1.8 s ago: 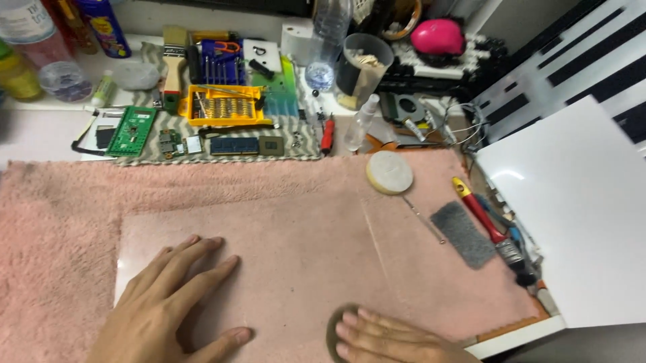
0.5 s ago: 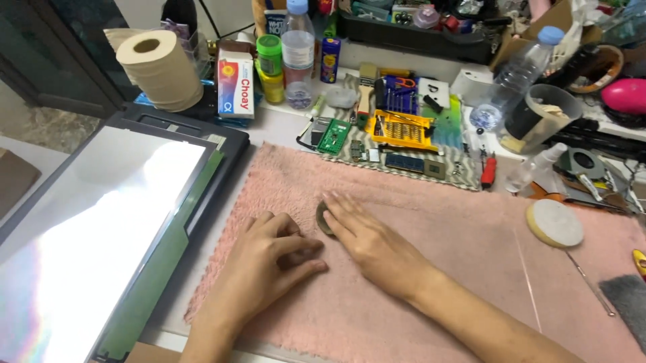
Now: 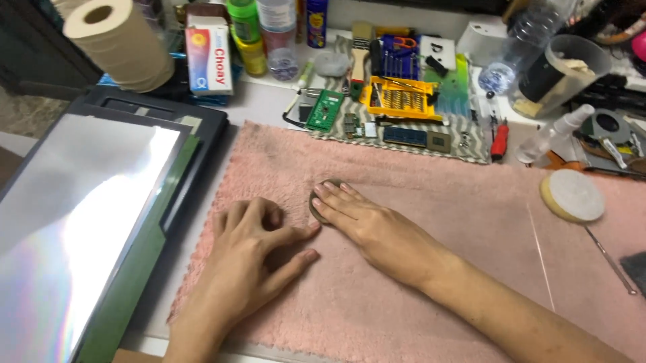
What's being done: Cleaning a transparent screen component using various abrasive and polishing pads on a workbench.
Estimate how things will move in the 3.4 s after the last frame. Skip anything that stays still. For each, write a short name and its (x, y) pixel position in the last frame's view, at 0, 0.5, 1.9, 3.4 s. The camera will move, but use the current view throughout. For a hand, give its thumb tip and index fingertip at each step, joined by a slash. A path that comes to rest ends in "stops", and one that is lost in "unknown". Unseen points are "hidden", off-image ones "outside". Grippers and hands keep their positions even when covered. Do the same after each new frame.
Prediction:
round olive-green polishing pad: (331, 202) (420, 215) (520, 253) (512, 278)
left hand: (317, 258)/(318, 230) (311, 262)/(315, 233) (313, 262)/(308, 198) (318, 265)/(331, 231)
right hand: (346, 227)/(313, 199) (463, 250)/(407, 211) (550, 292)/(495, 254) (563, 323)/(505, 284)

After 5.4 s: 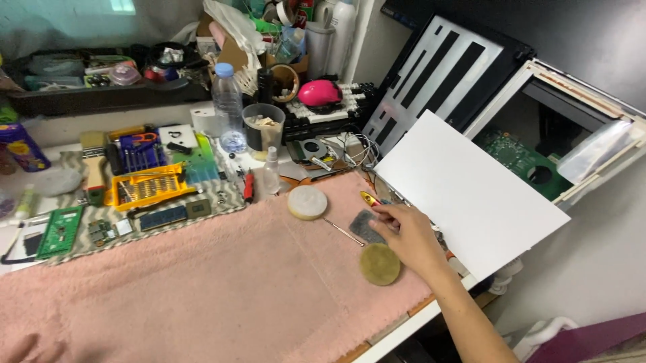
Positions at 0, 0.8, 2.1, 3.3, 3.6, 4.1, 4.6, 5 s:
transparent rectangular screen sheet: (197, 308) (214, 318) (223, 304) (220, 317) stops
gray rectangular cloth pad: (367, 227) (380, 218) (370, 228) (32, 325) outside outside (79, 306) (86, 309)
right hand: (372, 225)/(372, 212) (368, 218)/(372, 190) (373, 196)/(372, 188) (62, 322)/(65, 316) outside outside (97, 300)/(81, 292) (101, 327)/(78, 303)

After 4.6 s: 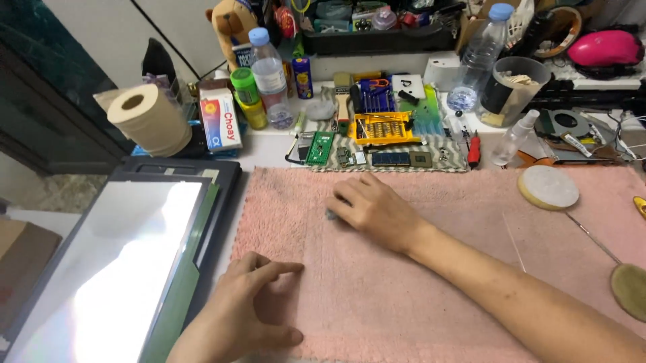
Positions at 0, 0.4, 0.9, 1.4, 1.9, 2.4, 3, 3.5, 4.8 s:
gray rectangular cloth pad: (333, 213) (335, 217) (338, 201) (337, 229) (357, 311) (365, 224) (377, 261) outside (440, 223)
left hand: (301, 340)/(304, 269) (301, 337)/(303, 268) (298, 341)/(301, 270) (302, 341)/(305, 266) (300, 342)/(304, 267) (329, 352)/(319, 262) (345, 348)/(343, 275) (346, 345)/(350, 282) (402, 346)/(393, 281)
right hand: (335, 212)/(329, 202) (334, 233)/(326, 210) (347, 200)/(334, 192) (344, 239)/(324, 216) (371, 324)/(322, 304) (377, 239)/(350, 217) (371, 273)/(348, 250) outside (453, 237)/(426, 216)

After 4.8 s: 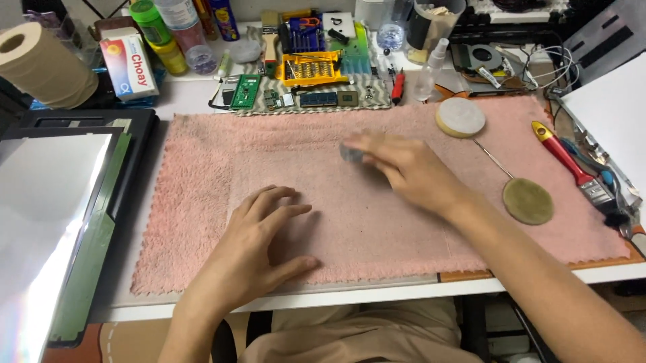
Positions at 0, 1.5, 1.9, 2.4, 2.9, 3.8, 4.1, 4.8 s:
gray rectangular cloth pad: (354, 152) (414, 263) (449, 151) (400, 151) (265, 169) (460, 125) (437, 160) (222, 209)
left hand: (318, 265)/(311, 210) (324, 261)/(313, 210) (254, 209)/(246, 186) (240, 212)/(234, 184) (245, 217)/(215, 173) (242, 224)/(215, 180) (262, 229)/(241, 181) (196, 200)/(194, 171)
right hand: (368, 166)/(340, 145) (424, 277)/(386, 258) (451, 166)/(448, 140) (399, 161)/(400, 139) (266, 180)/(265, 161) (460, 119)/(456, 105) (432, 167)/(439, 151) (226, 216)/(227, 216)

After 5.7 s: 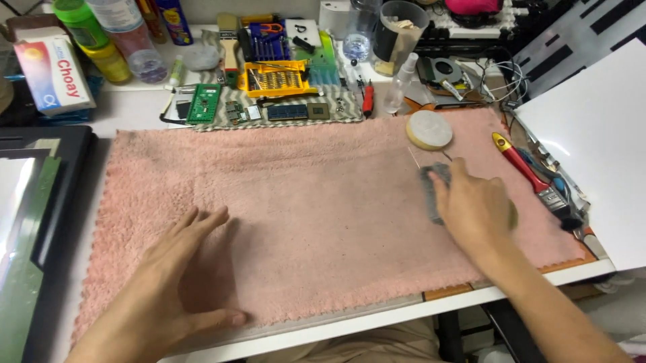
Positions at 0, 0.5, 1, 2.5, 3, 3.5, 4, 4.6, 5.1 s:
transparent rectangular screen sheet: (318, 227) (318, 227) (318, 227) (338, 217) (337, 218) (339, 216) (313, 230) (315, 225) (306, 228)
gray rectangular cloth pad: (435, 192) (230, 276) (415, 236) (486, 178) (479, 182) (486, 183) (243, 196) (361, 154) (242, 209)
left hand: (244, 326)/(224, 215) (244, 357)/(224, 221) (255, 296)/(217, 205) (172, 211)/(187, 173) (173, 210)/(188, 175) (170, 213)/(185, 177) (192, 224)/(201, 193) stops
right hand: (429, 176)/(445, 181) (227, 268)/(242, 257) (416, 231)/(425, 226) (483, 157)/(473, 157) (479, 156)/(465, 159) (490, 150)/(473, 163) (227, 176)/(230, 164) (354, 147)/(368, 152) (228, 182)/(237, 177)

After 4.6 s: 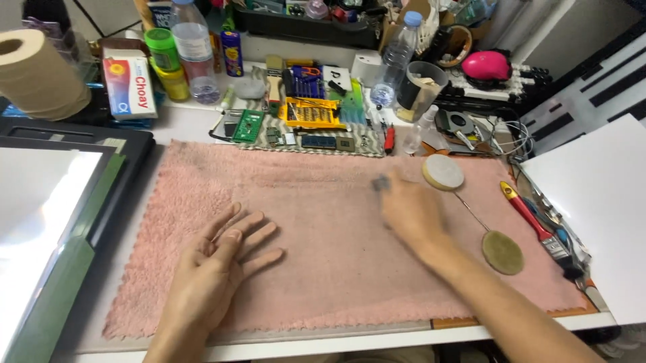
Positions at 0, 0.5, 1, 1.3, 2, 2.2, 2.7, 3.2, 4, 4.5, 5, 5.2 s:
transparent rectangular screen sheet: (338, 245) (331, 245) (330, 248) (328, 246) (334, 248) (329, 244) (333, 243) (330, 245) (336, 247) (332, 239) (327, 233) (324, 233)
gray rectangular cloth pad: (383, 188) (276, 221) (353, 225) (427, 218) (328, 243) (424, 232) (231, 278) (454, 258) hidden hidden hidden hidden
round white and yellow sponge: (443, 172) (443, 172) (443, 172) (443, 172) (443, 172) (443, 172) (443, 172) (443, 172) (444, 174) (422, 181) (393, 190) (347, 203)
left hand: (233, 228)/(240, 207) (230, 231)/(241, 206) (231, 236)/(240, 210) (230, 230)/(240, 206) (237, 233)/(240, 202) (237, 229)/(240, 199) (207, 221)/(245, 207) (235, 229)/(246, 209) (199, 225)/(233, 215) (214, 251)/(222, 201) (221, 261)/(204, 191) (218, 257)/(205, 194)
right hand: (378, 180)/(388, 186) (269, 195)/(274, 193) (356, 208)/(356, 208) (422, 201)/(434, 196) (329, 223)/(329, 223) (418, 215)/(425, 219) (231, 253)/(250, 244) (452, 240)/(460, 235) (437, 173)/(445, 154) unknown

